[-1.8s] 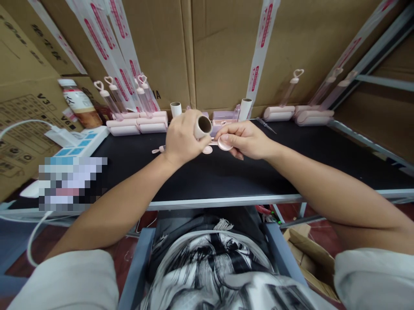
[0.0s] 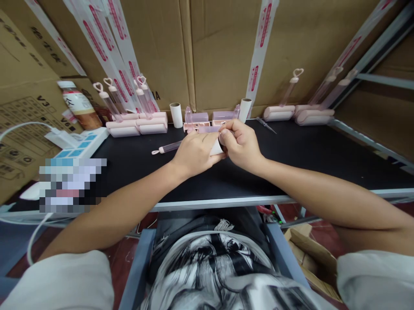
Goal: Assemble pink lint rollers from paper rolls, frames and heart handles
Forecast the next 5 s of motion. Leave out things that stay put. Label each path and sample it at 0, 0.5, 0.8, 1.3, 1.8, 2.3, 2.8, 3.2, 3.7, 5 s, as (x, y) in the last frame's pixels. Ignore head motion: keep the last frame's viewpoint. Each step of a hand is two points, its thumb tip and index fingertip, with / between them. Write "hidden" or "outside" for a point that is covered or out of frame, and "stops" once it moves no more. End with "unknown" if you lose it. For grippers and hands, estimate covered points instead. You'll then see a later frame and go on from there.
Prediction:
white paper roll: (212, 146) (214, 145) (214, 145) (209, 142) (206, 137) (205, 137) (200, 129) (201, 130) (194, 138) (194, 127)
round pink end cap: (223, 136) (223, 136) (224, 135) (226, 132) (216, 130) (211, 133) (204, 123) (207, 126) hidden hidden
round pink end cap: (207, 151) (207, 151) (207, 151) (207, 151) (207, 151) (207, 151) (207, 151) (207, 151) hidden (216, 142)
left hand: (223, 153)/(218, 140) (222, 151)/(217, 140) (223, 150)/(219, 137) (223, 152)/(220, 130) (224, 142)/(216, 128) (219, 144)/(213, 116) (218, 138)/(200, 103) (220, 135)/(202, 105) (194, 109)/(184, 116) (180, 103)/(183, 125)
right hand: (219, 131)/(220, 136) (221, 128)/(221, 133) (222, 121)/(225, 131) (228, 125)/(224, 126) (222, 137)/(206, 126) (218, 143)/(203, 124) (219, 149)/(244, 91) (208, 162)/(203, 121) (211, 155)/(203, 154) (215, 152)/(222, 153)

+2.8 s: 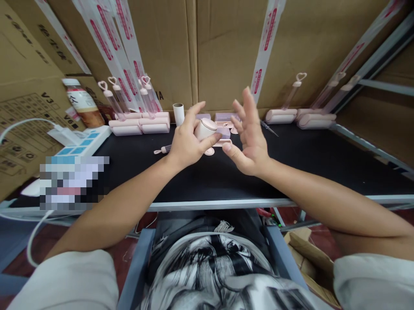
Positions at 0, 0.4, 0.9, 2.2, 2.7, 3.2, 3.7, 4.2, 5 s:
white paper roll: (203, 130) (205, 131) (197, 138) (197, 128) (208, 134) (209, 132) (207, 122) (196, 117) (198, 132)
round pink end cap: (210, 152) (210, 152) hidden (219, 143) (222, 134) (220, 129) (221, 115) (210, 115) (206, 138)
pink roller frame: (222, 143) (222, 143) (222, 143) (222, 143) (222, 143) (222, 143) (222, 143) (222, 143) (216, 154)
left hand: (222, 139)/(205, 104) (224, 136)/(206, 106) (198, 110)/(188, 116) (184, 104)/(187, 125) (197, 111)/(207, 134) (196, 111)/(205, 132) (196, 105)/(202, 129) (182, 99)/(190, 117) (192, 105)/(189, 123)
right hand: (223, 150)/(250, 93) (211, 163)/(207, 122) (213, 156)/(205, 155) (219, 152)/(225, 155) (218, 146)/(223, 143) (221, 150)/(221, 123) (216, 154)/(215, 110) (237, 149)/(230, 145) (229, 144)/(224, 143)

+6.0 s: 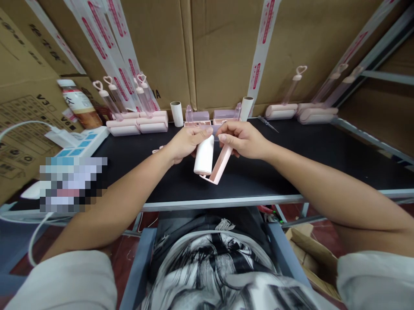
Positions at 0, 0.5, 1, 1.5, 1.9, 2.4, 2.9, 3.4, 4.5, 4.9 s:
white paper roll: (204, 154) (209, 154) (213, 153) (208, 139) (203, 135) (204, 137) (205, 138) (207, 141) (168, 128) (179, 148)
pink roller frame: (221, 164) (224, 161) (228, 156) (219, 146) (213, 149) (210, 152) (205, 154) (205, 155) (177, 129) (186, 152)
translucent pink handle with heart top: (160, 150) (160, 150) (160, 150) (160, 150) (160, 150) (160, 150) (160, 150) (160, 150) (160, 150) (196, 152)
left hand: (217, 127)/(208, 145) (221, 126)/(207, 139) (227, 139)/(215, 134) (228, 143)/(217, 130) (220, 135)/(213, 128) (219, 136)/(214, 130) (220, 138)/(214, 132) (221, 146)/(218, 117) (176, 110)/(174, 105) (195, 136)/(196, 130)
right hand: (216, 140)/(220, 141) (218, 129)/(224, 138) (228, 122)/(226, 132) (230, 139)/(220, 132) (219, 142)/(211, 126) (218, 145)/(215, 133) (219, 146)/(219, 136) (220, 145)/(218, 130) (210, 146)/(206, 143) (207, 156)/(203, 153)

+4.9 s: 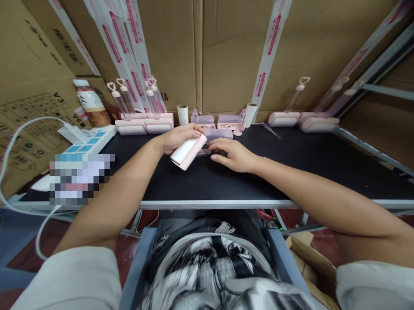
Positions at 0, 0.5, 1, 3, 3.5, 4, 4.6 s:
white paper roll: (185, 149) (183, 142) (187, 140) (200, 154) (204, 143) (205, 145) (218, 122)
pink roller frame: (193, 152) (192, 144) (196, 142) (209, 156) (213, 149) (214, 150) (225, 129)
translucent pink handle with heart top: (204, 152) (204, 158) (229, 147) (232, 166) (229, 158) (231, 158) (241, 148)
translucent purple roller cover: (219, 135) (219, 135) (219, 135) (219, 135) hidden hidden (212, 109)
left hand: (202, 138)/(202, 133) (196, 128)/(197, 122) (198, 124)/(199, 120) (215, 140)/(213, 133) unknown
right hand: (212, 158)/(208, 155) (214, 160)/(211, 157) (230, 132)/(227, 134) (206, 158)/(214, 166) (210, 158)/(217, 160) (212, 157)/(218, 158) (223, 134)/(227, 141)

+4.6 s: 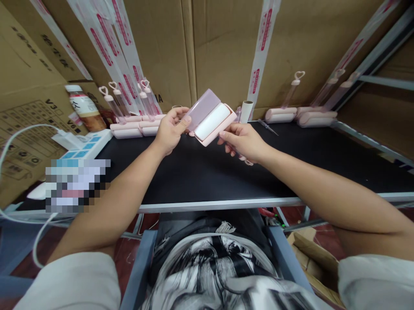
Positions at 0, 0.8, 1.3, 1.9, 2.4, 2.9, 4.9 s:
white paper roll: (212, 121) (214, 120) (210, 121) (152, 133) (118, 139) stops
pink roller frame: (219, 129) (219, 129) (214, 130) (153, 131) (119, 132) stops
translucent pink handle with heart top: (235, 148) (235, 149) (230, 150) (166, 128) (110, 109) (103, 116) (105, 115)
translucent purple roller cover: (202, 109) (213, 118) (209, 119) (151, 133) (119, 141) stops
left hand: (192, 117)/(188, 112) (207, 134)/(206, 122) (228, 159)/(240, 156) unknown
right hand: (218, 134)/(222, 141) (214, 135)/(221, 140) (216, 133)/(224, 138) (212, 132)/(209, 139) (208, 137)/(208, 143) (206, 143)/(206, 146) (200, 125)/(213, 127)

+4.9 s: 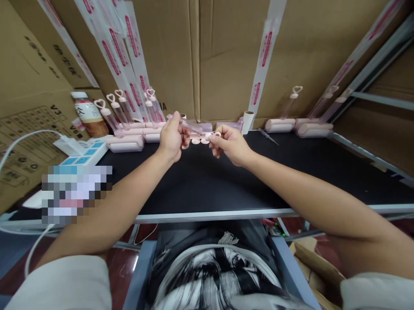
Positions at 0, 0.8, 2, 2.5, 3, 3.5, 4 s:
translucent pink handle tube: (194, 131) (201, 129) (200, 137) (207, 125) (205, 159) stops
pink heart handle cap: (213, 136) (220, 134) (219, 142) (225, 133) (220, 157) stops
left hand: (181, 102)/(185, 123) (195, 114)/(189, 129) (205, 125)/(196, 135) (175, 106)/(184, 121) (183, 133)/(186, 131) (191, 145)/(194, 140) (193, 149)/(192, 151)
right hand: (207, 135)/(218, 137) (214, 135)/(216, 135) (213, 142)/(208, 140) (215, 138)/(216, 136) (217, 162)/(214, 160) (211, 162)/(210, 157) (211, 152)/(210, 150)

